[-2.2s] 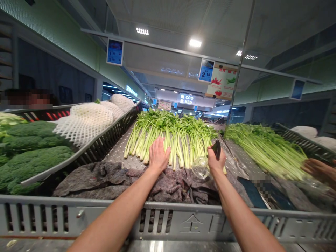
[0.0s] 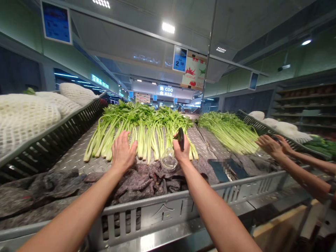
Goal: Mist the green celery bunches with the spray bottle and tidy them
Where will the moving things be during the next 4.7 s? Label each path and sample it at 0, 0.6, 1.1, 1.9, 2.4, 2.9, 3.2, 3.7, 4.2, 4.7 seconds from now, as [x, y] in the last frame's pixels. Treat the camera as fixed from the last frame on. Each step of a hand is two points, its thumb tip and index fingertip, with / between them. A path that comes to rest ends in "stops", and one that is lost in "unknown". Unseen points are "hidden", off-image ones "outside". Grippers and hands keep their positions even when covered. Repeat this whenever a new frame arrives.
clear spray bottle with black trigger: [173, 154] [171, 155] [170, 155] [172, 156] [178, 153] [178, 153] [176, 153] [169, 148] [164, 153] [162, 154]
left hand: [135, 141]/[130, 132] [139, 140]/[133, 132] [149, 146]/[146, 137] [149, 143]/[144, 134] [123, 144]/[118, 136] stops
right hand: [175, 140]/[175, 136] [171, 141]/[172, 135] [169, 141]/[171, 133] [173, 142]/[174, 136] [180, 140]/[181, 137] [182, 140]/[182, 137] [180, 141]/[182, 137] [172, 135]/[172, 131] [166, 140]/[168, 136] [164, 140]/[165, 136]

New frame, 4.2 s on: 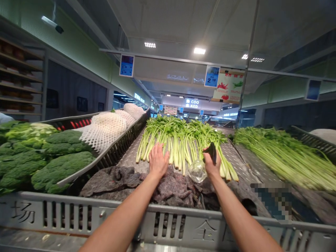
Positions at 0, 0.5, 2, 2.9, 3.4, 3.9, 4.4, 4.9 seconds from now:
clear spray bottle with black trigger: [202, 165] [200, 166] [193, 170] [180, 169] [185, 167] [189, 165] [191, 164] [181, 166]
right hand: [205, 152]/[205, 149] [203, 153]/[203, 149] [194, 154]/[193, 150] [180, 155]/[178, 150] [187, 152]/[186, 148] [193, 151]/[192, 146] [193, 151]/[194, 146] [176, 160]/[179, 148]

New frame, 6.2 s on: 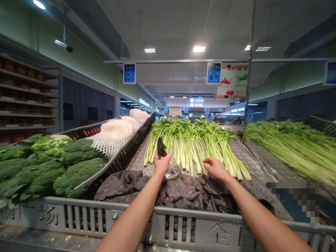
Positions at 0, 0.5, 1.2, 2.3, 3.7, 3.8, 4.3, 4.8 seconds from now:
clear spray bottle with black trigger: [168, 162] [167, 164] [170, 166] [173, 167] [183, 163] [182, 163] [187, 163] [187, 163]
left hand: [169, 154]/[166, 150] [170, 155]/[165, 149] [174, 159]/[172, 150] [178, 161]/[178, 152] [187, 155]/[184, 146] [187, 154]/[183, 146] [191, 157]/[190, 147] [191, 157]/[189, 147]
right hand: [205, 164]/[202, 163] [207, 159]/[205, 158] [210, 157]/[209, 155] [211, 157]/[210, 153] [190, 168]/[188, 155] [186, 172]/[186, 155] [185, 174]/[186, 159] [186, 176]/[186, 162]

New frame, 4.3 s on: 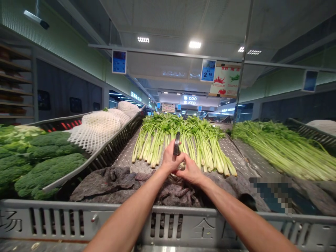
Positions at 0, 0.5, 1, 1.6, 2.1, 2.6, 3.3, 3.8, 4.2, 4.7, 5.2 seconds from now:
clear spray bottle with black trigger: [177, 160] [177, 160] [177, 160] [180, 160] [181, 161] [185, 155] [193, 154] [192, 162] [192, 161] [189, 161] [174, 160]
left hand: [181, 153]/[181, 144] [182, 154]/[180, 144] [182, 154]/[181, 145] [185, 155]/[184, 144] [186, 157]/[187, 146] [189, 150]/[187, 140] [196, 148]/[193, 139] [199, 158]/[200, 147] [198, 155]/[197, 146] [192, 155]/[189, 144] [176, 154]/[174, 144]
right hand: [175, 171]/[176, 156] [175, 173]/[176, 159] [176, 173]/[176, 159] [178, 174]/[178, 156] [179, 175]/[179, 157] [181, 168]/[184, 152] [190, 166]/[194, 150] [189, 173]/[189, 157] [188, 173]/[194, 152] [186, 173]/[188, 155] [171, 171]/[171, 160]

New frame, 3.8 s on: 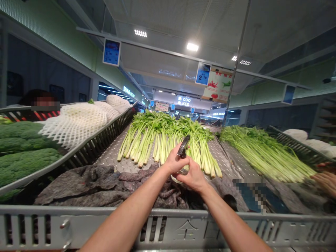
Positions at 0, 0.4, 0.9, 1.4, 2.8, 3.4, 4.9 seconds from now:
clear spray bottle with black trigger: [181, 163] [180, 162] [178, 162] [163, 160] [165, 161] stops
left hand: [188, 159]/[189, 148] [187, 156]/[187, 147] [181, 156]/[179, 145] [165, 154]/[164, 144] [168, 155]/[166, 143] [168, 156]/[167, 143] [169, 156]/[169, 147]
right hand: [177, 174]/[178, 158] [176, 174]/[183, 153] [174, 174]/[178, 155] [159, 171]/[160, 161] [160, 174]/[161, 157] [161, 174]/[162, 158] [161, 173]/[162, 159]

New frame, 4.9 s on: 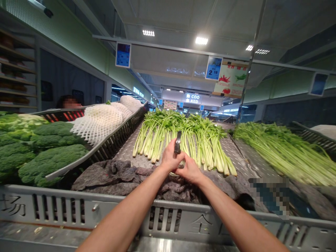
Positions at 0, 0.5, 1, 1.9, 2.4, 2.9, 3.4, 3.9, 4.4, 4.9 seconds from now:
clear spray bottle with black trigger: [177, 158] [177, 158] [180, 157] [170, 154] [182, 158] [204, 160] [223, 165] [225, 166] [231, 167] [235, 170]
left hand: [181, 153]/[180, 143] [182, 152]/[181, 143] [184, 151]/[184, 143] [172, 149]/[169, 139] [185, 151]/[182, 139] [204, 155]/[201, 142] [223, 158]/[219, 145] [228, 158]/[223, 147] [234, 160]/[229, 148] [239, 163]/[232, 149]
right hand: [174, 169]/[175, 156] [174, 169]/[175, 154] [177, 167]/[178, 152] [167, 166]/[167, 154] [179, 168]/[178, 154] [197, 173]/[198, 159] [211, 176]/[213, 160] [221, 178]/[223, 159] [239, 170]/[231, 160] [243, 172]/[238, 164]

